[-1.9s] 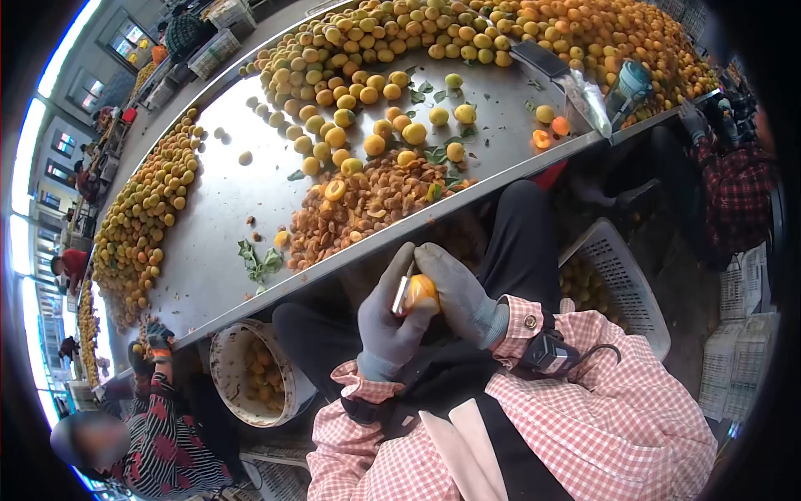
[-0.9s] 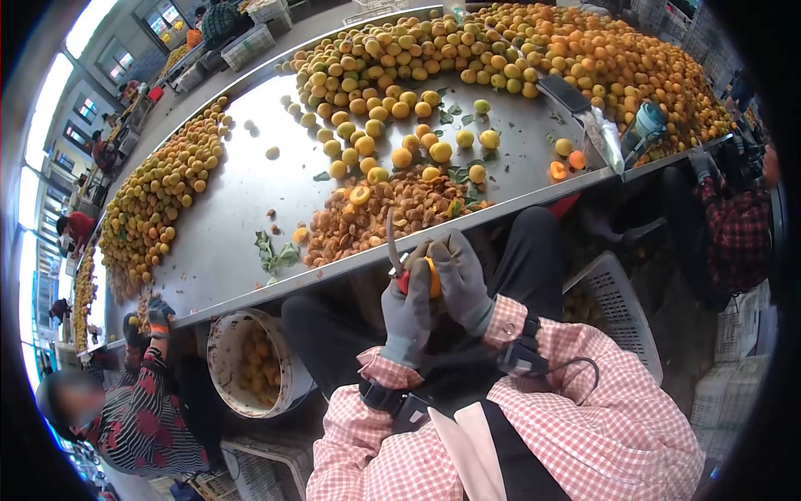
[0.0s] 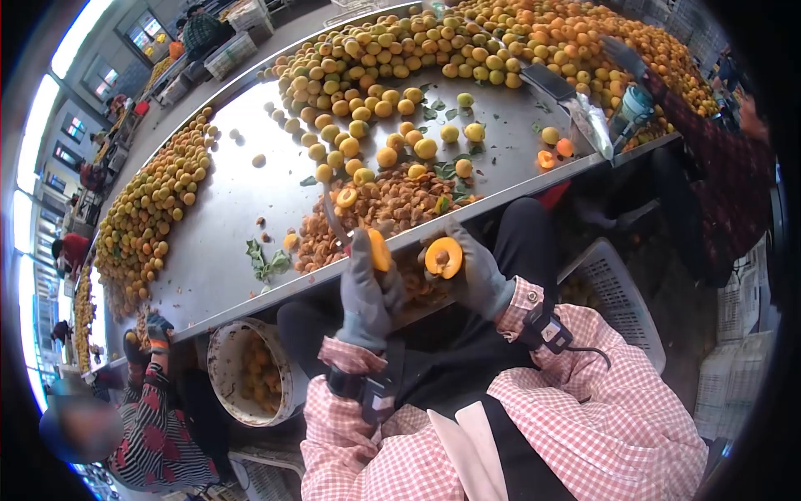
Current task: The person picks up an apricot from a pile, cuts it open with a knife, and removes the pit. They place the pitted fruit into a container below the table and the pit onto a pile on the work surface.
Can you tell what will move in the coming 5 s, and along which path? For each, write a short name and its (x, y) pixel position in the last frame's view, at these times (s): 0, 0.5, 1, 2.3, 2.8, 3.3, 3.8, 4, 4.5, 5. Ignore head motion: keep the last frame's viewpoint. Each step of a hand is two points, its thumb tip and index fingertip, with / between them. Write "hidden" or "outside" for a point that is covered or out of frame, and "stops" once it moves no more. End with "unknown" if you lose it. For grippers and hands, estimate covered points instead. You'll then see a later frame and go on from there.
red-handled curved knife: (344, 238) (319, 219) (305, 291) (346, 297) (361, 296) (366, 294) (320, 300) (335, 306) (339, 308) (324, 327)
apricot (half with the pit): (443, 258) (448, 288) (439, 345) (454, 294) (429, 376) (436, 357) (443, 337) (440, 341) (425, 353) (419, 369)
apricot half without pit: (378, 249) (362, 195) (358, 196) hidden hidden hidden hidden hidden hidden hidden
left hand: (355, 235)/(388, 249) (346, 221)/(352, 208) (341, 310)/(360, 285) (367, 299)/(377, 287) (390, 311)/(405, 295) (393, 294)/(395, 273) (323, 281)/(341, 253) (348, 291)/(365, 266) (367, 301)/(378, 279) (350, 319)/(369, 284)
right hand: (452, 223)/(431, 242) (447, 268)/(432, 273) (423, 345)/(422, 338) (435, 274)/(433, 267) (407, 352)/(397, 363) (416, 356)/(411, 349) (434, 312)/(428, 327) (428, 338)/(424, 329) (417, 369)/(410, 358) (404, 353)/(400, 360)

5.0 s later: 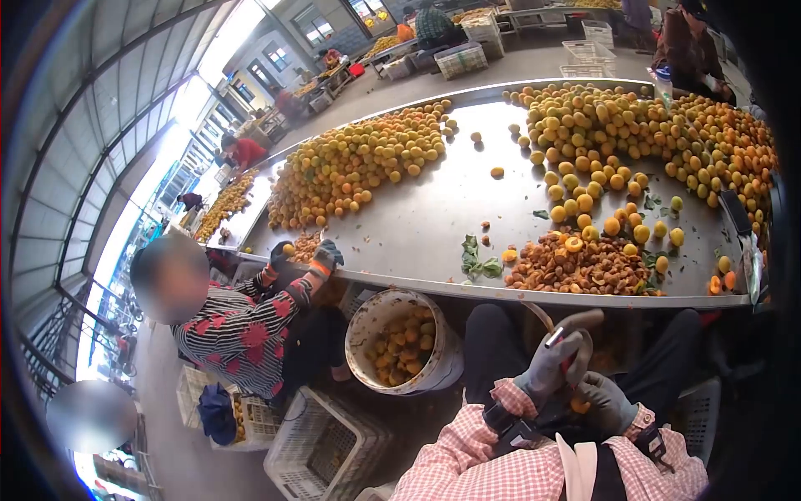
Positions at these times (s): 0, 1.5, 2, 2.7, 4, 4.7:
red-handled curved knife: (554, 334) (567, 338) (576, 330) (558, 334) (586, 317) (585, 355)
apricot (half with the pit): (579, 403) (576, 389) (596, 385) (590, 388) (594, 381) (588, 402)
left hand: (583, 336)/(601, 318) (582, 325)/(593, 315) (581, 315)/(598, 303) (565, 330)/(581, 314) (608, 311)/(610, 296) (610, 365)/(612, 361)
right hand: (579, 385)/(570, 390) (566, 393)/(556, 386) (587, 390)/(580, 374) (579, 397)/(576, 376) (580, 394)/(585, 361) (575, 413)/(570, 390)

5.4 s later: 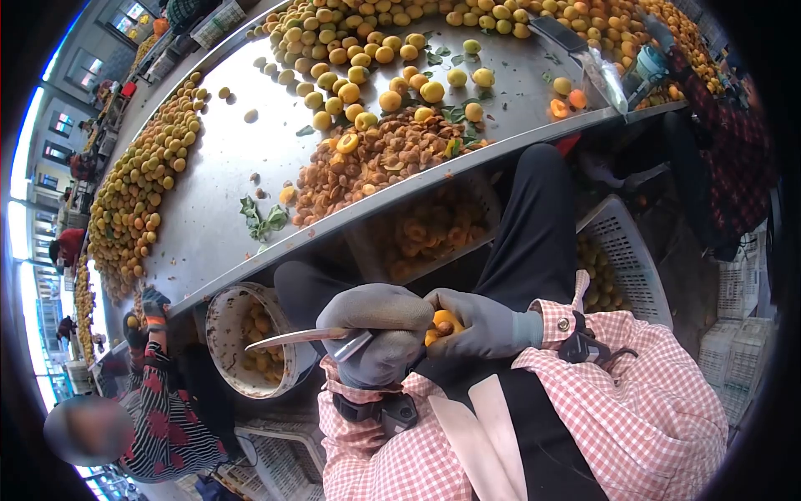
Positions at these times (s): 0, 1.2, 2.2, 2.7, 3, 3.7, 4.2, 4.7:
red-handled curved knife: (348, 334) (343, 277) (398, 297) (366, 258) (344, 248) (339, 267) (331, 219) (337, 248)
apricot (half with the pit): (442, 327) (440, 325) (440, 313) (440, 307) (437, 298) (438, 290) (426, 262) (440, 230)
left hand: (407, 359)/(402, 310) (342, 266)/(368, 257) (435, 295)/(437, 270) (384, 230)/(398, 214) (359, 221)/(370, 204) (341, 233)/(356, 213) (330, 188)/(341, 182) (353, 227)/(349, 201)
right hand: (428, 352)/(417, 321) (425, 352)/(410, 323) (433, 355)/(421, 315) (431, 330)/(421, 282) (430, 327)/(412, 284) (425, 295)/(411, 270) (414, 277)/(421, 229) (453, 216)/(430, 206)

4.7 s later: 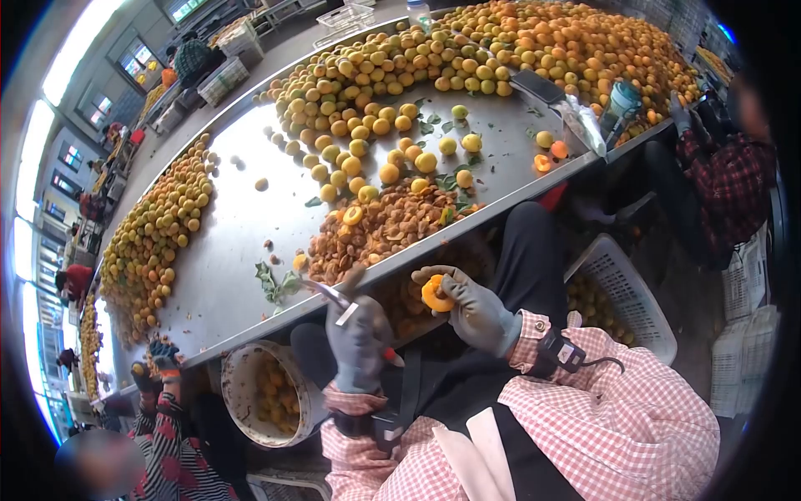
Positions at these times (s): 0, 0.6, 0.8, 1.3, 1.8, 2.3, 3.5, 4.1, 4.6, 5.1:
red-handled curved knife: (350, 313) (413, 315) (413, 316) (386, 320) (384, 322) (343, 346) (372, 341) (360, 337) (365, 318) (341, 331)
apricot (half with the pit): (437, 293) (439, 303) (440, 310) (423, 326) (420, 326) (436, 345) (444, 361) (449, 363) (440, 344) (446, 327)
left hand: (364, 296)/(358, 273) (428, 301)/(422, 282) (430, 304)/(424, 285) (402, 311)/(410, 291) (399, 310)/(410, 296) (337, 332)/(360, 302) (380, 328)/(409, 311) (349, 321)/(379, 304) (355, 294)/(380, 276) (312, 313)/(334, 291)
right hand: (446, 281)/(427, 274) (441, 293)/(430, 299) (437, 305)/(432, 299) (431, 313)/(425, 308) (419, 328)/(415, 310) (430, 349)/(420, 335) (432, 377)/(422, 354) (435, 381)/(423, 347) (440, 341)/(424, 318) (439, 317)/(426, 315)

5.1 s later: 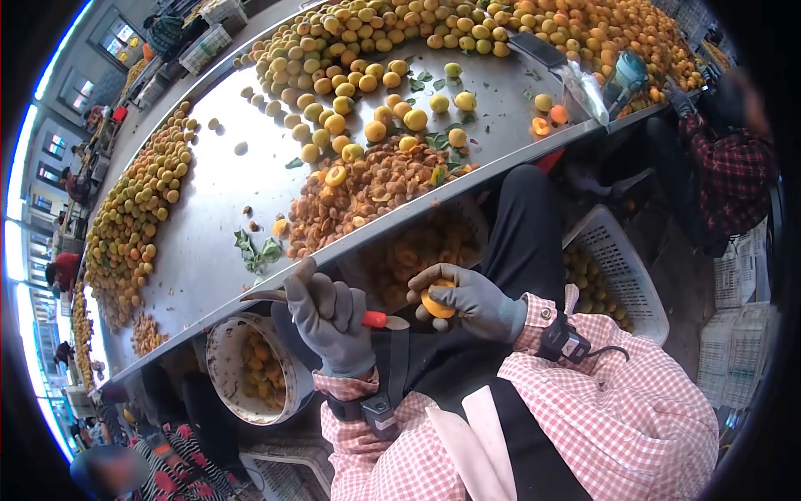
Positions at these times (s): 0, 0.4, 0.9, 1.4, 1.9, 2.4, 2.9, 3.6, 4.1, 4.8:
red-handled curved knife: (319, 307) (343, 314) (352, 309) (357, 307) (369, 307) (350, 283) (340, 242) (243, 356) (298, 302) (322, 295)
apricot (half with the pit): (438, 299) (431, 264) (401, 192) hidden hidden hidden hidden hidden hidden hidden
whole yellow-orange apricot: (383, 115) (383, 115) (383, 115) (383, 115) (383, 115) (383, 115) (316, 188) (219, 328) hidden hidden
whole yellow-orange apricot: (376, 132) (376, 132) (376, 132) (376, 132) (376, 132) (376, 132) (376, 132) (376, 132) (375, 131) (378, 176)
left hand: (287, 286)/(311, 261) (313, 285)/(335, 276) (336, 281)/(357, 278) (341, 279)/(361, 277) (359, 277)/(379, 279) (348, 266)/(370, 268) (348, 229)/(366, 235) (250, 367)/(270, 369) (299, 295)/(325, 290) (330, 279)/(349, 277)
right hand: (430, 288)/(416, 285) (424, 243)/(409, 244) (390, 161)/(382, 166) (420, 245)/(422, 247) (379, 443)/(380, 417) (415, 230)/(401, 214) (388, 117)/(369, 107) (230, 325)/(228, 316) (380, 138)/(360, 128) (367, 187)/(357, 166)

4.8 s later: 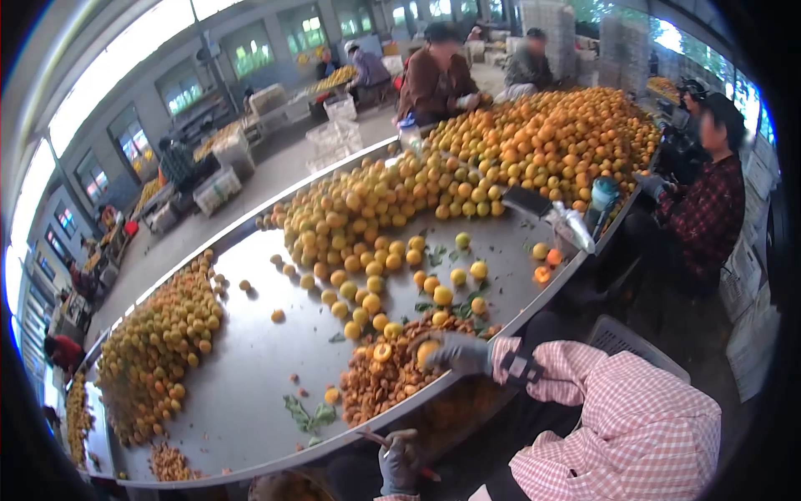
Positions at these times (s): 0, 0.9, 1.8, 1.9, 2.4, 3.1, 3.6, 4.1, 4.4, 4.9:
red-handled curved knife: (394, 450) hidden (477, 442) (476, 442) (465, 449) (486, 449) (478, 454) (479, 456) (477, 452) (432, 444)
whole yellow-orange apricot: (429, 354) (487, 431) (496, 442) (491, 441) (500, 424) (505, 420) (498, 431) (498, 432) (498, 431) (502, 418)
left hand: (400, 437)/(415, 433) (472, 442)/(468, 439) (487, 447)/(472, 450) (491, 447)/(479, 445) (463, 443)/(457, 436) (496, 456)/(494, 446) (473, 460)/(466, 441) (467, 462)/(464, 442) (464, 455)/(459, 438) (439, 446)/(429, 437)
right hand: (425, 365)/(412, 349) (481, 445)/(470, 430) (484, 437)/(474, 440) (479, 435)/(471, 437) (495, 444)/(477, 417) (495, 430)/(486, 422) (495, 451)/(481, 426) (492, 453)/(485, 420) (494, 452)/(486, 423) (503, 433)/(490, 404)

